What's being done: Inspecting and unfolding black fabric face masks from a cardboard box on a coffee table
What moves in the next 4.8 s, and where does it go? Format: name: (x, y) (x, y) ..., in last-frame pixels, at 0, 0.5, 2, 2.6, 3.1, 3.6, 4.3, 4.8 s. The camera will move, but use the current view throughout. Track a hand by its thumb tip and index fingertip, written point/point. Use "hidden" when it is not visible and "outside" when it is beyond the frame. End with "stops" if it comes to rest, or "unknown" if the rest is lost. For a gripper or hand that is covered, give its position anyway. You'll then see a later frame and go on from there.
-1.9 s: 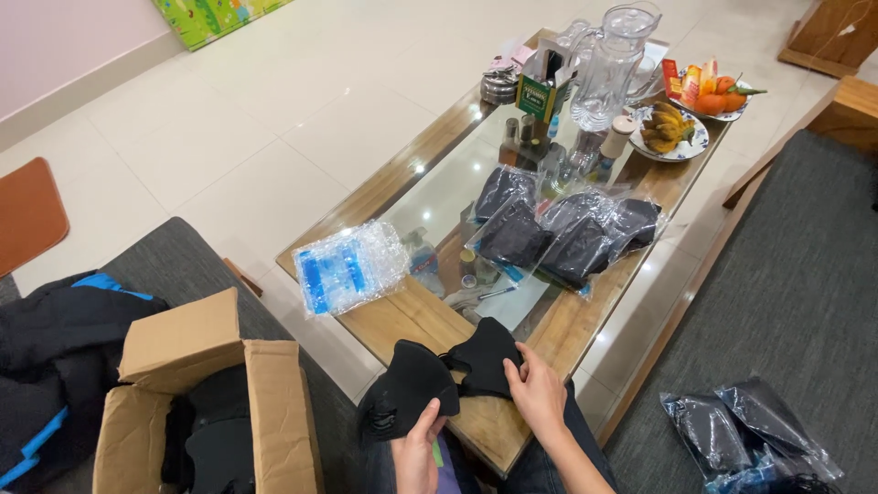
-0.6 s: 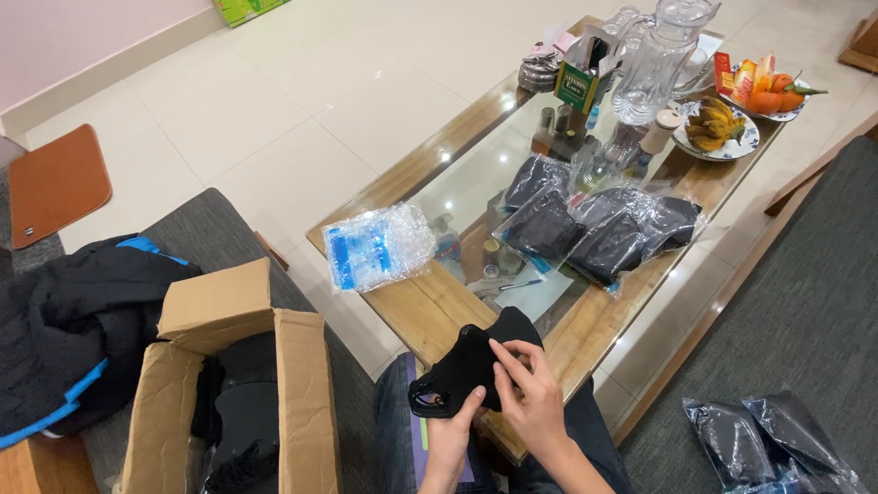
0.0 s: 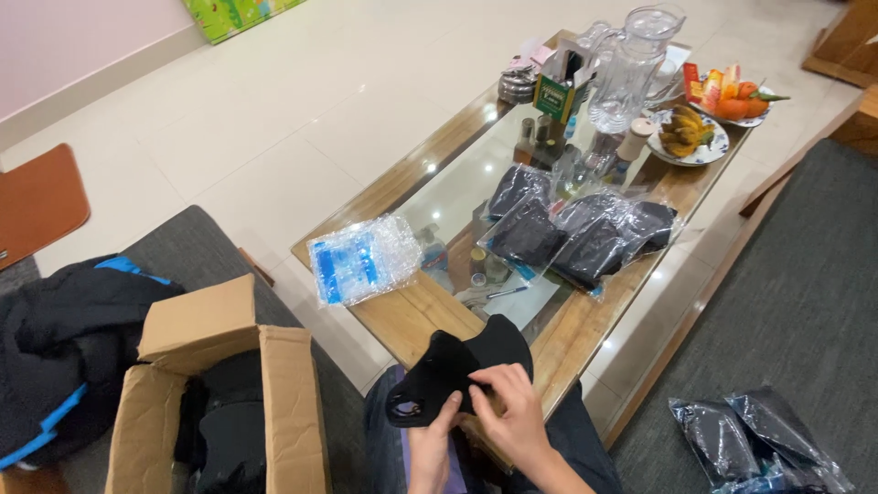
stack of black face masks: (427, 388) (427, 386) (434, 386) (452, 385) (442, 388) (430, 394) (406, 385) (412, 383)
black face mask: (451, 365) (455, 362) (497, 355) (505, 342) (505, 342) (505, 342) hidden hidden
black face mask: hidden hidden hidden hidden hidden (456, 367) (488, 363) (492, 354)
left hand: (455, 401)/(445, 387) (461, 404)/(451, 387) (454, 403)/(447, 388) (468, 410)/(460, 394) (467, 411)/(458, 393) (463, 410)/(455, 396) (438, 402)/(443, 409) (434, 400)/(435, 394)
right hand: (476, 393)/(473, 380) (481, 389)/(476, 376) (522, 364)/(529, 346) (502, 367)/(503, 347) (481, 390)/(485, 352) (475, 401)/(472, 386) (503, 379)/(506, 367) (515, 362)/(524, 353)

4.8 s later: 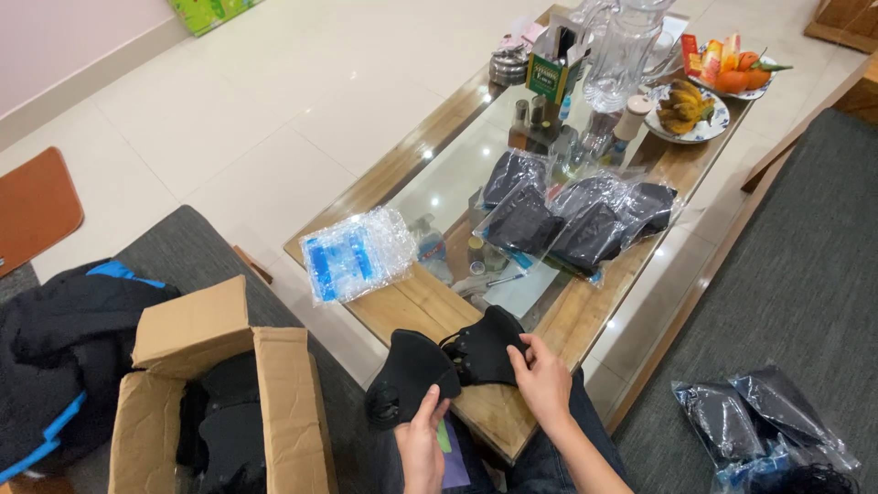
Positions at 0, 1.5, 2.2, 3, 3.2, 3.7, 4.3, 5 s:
stack of black face masks: (410, 377) (443, 374) (436, 376) (412, 378) (400, 384) (412, 382) (424, 379) (445, 375)
black face mask: (488, 346) (502, 335) (502, 335) (502, 335) hidden hidden hidden hidden
black face mask: hidden hidden hidden (455, 382) (476, 345) (487, 350) (490, 347) (499, 335)
left hand: (433, 393)/(434, 387) (463, 393)/(456, 379) (459, 391)/(451, 380) (434, 398)/(440, 396) (419, 393)/(422, 391) (432, 394)/(435, 389) (445, 393)/(446, 389) (464, 398)/(456, 384)
right hand: (513, 351)/(522, 342) (477, 377)/(478, 343) (474, 384)/(471, 364) (485, 388)/(475, 380) (506, 361)/(504, 352) (517, 360)/(523, 343) (513, 358)/(525, 335) (484, 365)/(481, 334)

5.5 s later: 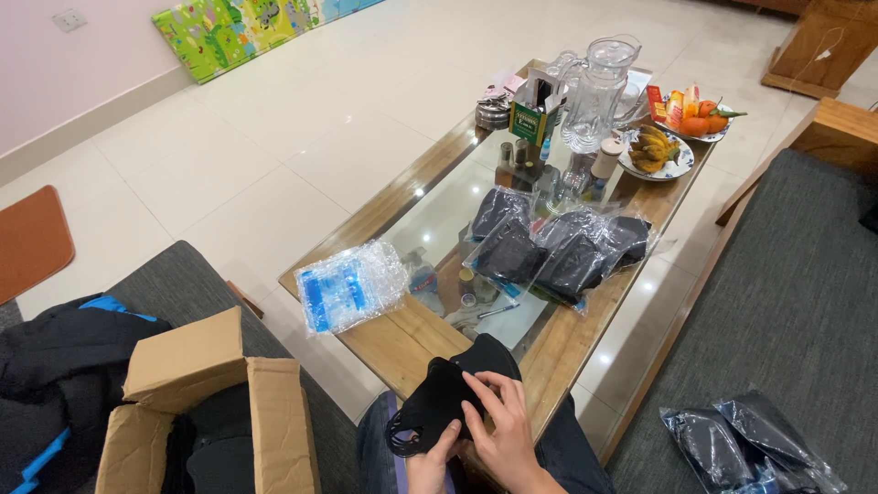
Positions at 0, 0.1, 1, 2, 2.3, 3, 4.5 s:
stack of black face masks: (431, 408) (431, 408) (430, 407) (423, 417) (421, 417) (388, 417) (444, 392)
black face mask: hidden hidden hidden (444, 390) (444, 386) (474, 378) (490, 350)
left hand: (454, 428)/(447, 416) (454, 428)/(446, 414) (454, 428)/(445, 416) (449, 432)/(447, 424) (451, 436)/(447, 422) (406, 425)/(408, 423) (462, 418)/(454, 400)
right hand: (466, 408)/(465, 375) (467, 408)/(465, 380) (466, 409)/(462, 379) (468, 420)/(468, 403) (467, 416)/(463, 402) (507, 385)/(510, 379) (473, 401)/(478, 369)

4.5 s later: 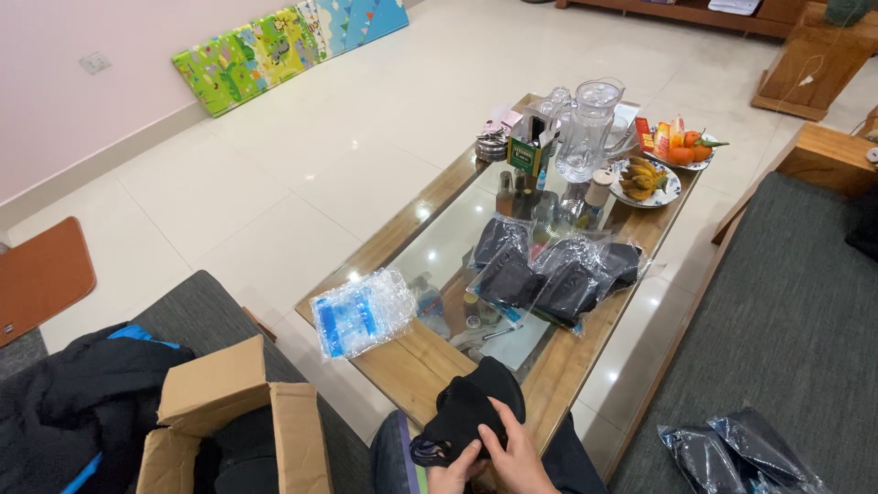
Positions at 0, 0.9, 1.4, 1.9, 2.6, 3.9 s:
stack of black face masks: (457, 421) (438, 397) (435, 427) (391, 429) (424, 417) (448, 413)
black face mask: hidden hidden (459, 400) (470, 403) (486, 400) (485, 371)
left hand: (475, 446)/(466, 428) (455, 418)/(451, 400) (466, 449)/(466, 436) (411, 444)/(417, 444) (443, 438)/(439, 424) (463, 432)/(461, 426)
right hand: (485, 431)/(488, 400) (468, 418)/(476, 375) (479, 440)/(480, 423) (493, 414)/(491, 416) (509, 411)/(516, 391) (480, 409)/(475, 380)

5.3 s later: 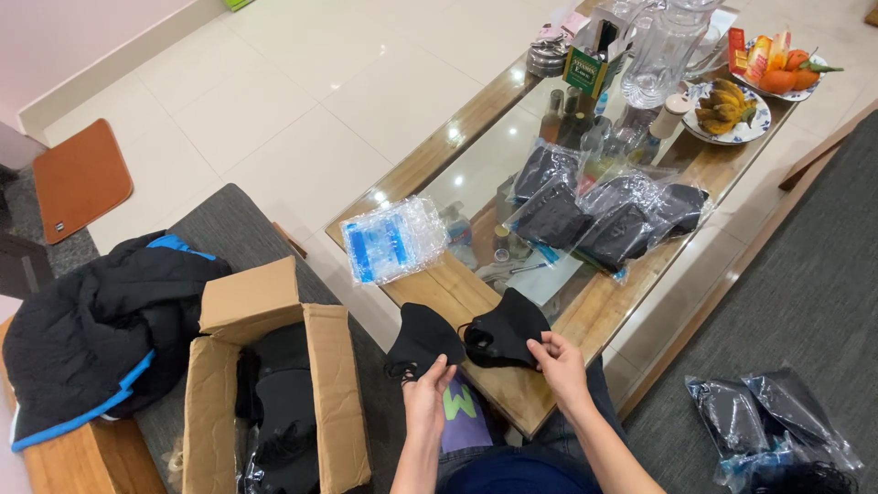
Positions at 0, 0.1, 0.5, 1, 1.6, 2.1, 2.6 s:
stack of black face masks: (423, 342) (427, 341) (438, 345) (455, 343) (481, 344) (477, 344) (462, 348)
black face mask: (503, 331) (504, 332) (511, 333) (516, 334) (525, 315) stops
left hand: (439, 362)/(444, 361) (442, 361)/(448, 361) (454, 363)/(458, 362) (472, 363)/(474, 368) (495, 370)/(494, 363) stops
right hand: (532, 344)/(531, 341) (534, 344)/(533, 340) (538, 346)/(555, 322) (538, 347)/(552, 326) (516, 342)/(514, 317) (510, 352)/(506, 323) (501, 364)/(498, 349)

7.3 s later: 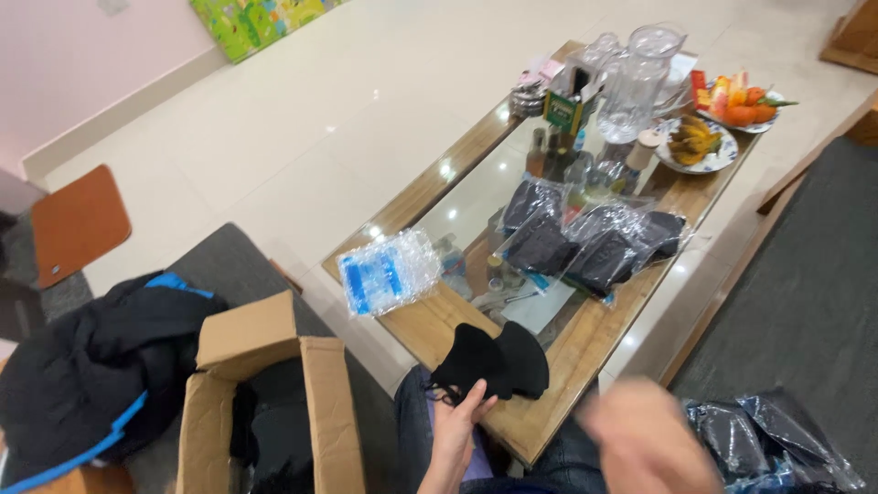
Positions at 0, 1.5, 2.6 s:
stack of black face masks: (469, 362) (417, 362) (456, 356)
black face mask: hidden (492, 351) (512, 351)
left hand: (480, 385)/(473, 369) (436, 379)/(429, 384) (460, 376)/(460, 387)
right hand: (562, 405)/(554, 391) (518, 365)/(517, 361) (534, 366)/(539, 344)

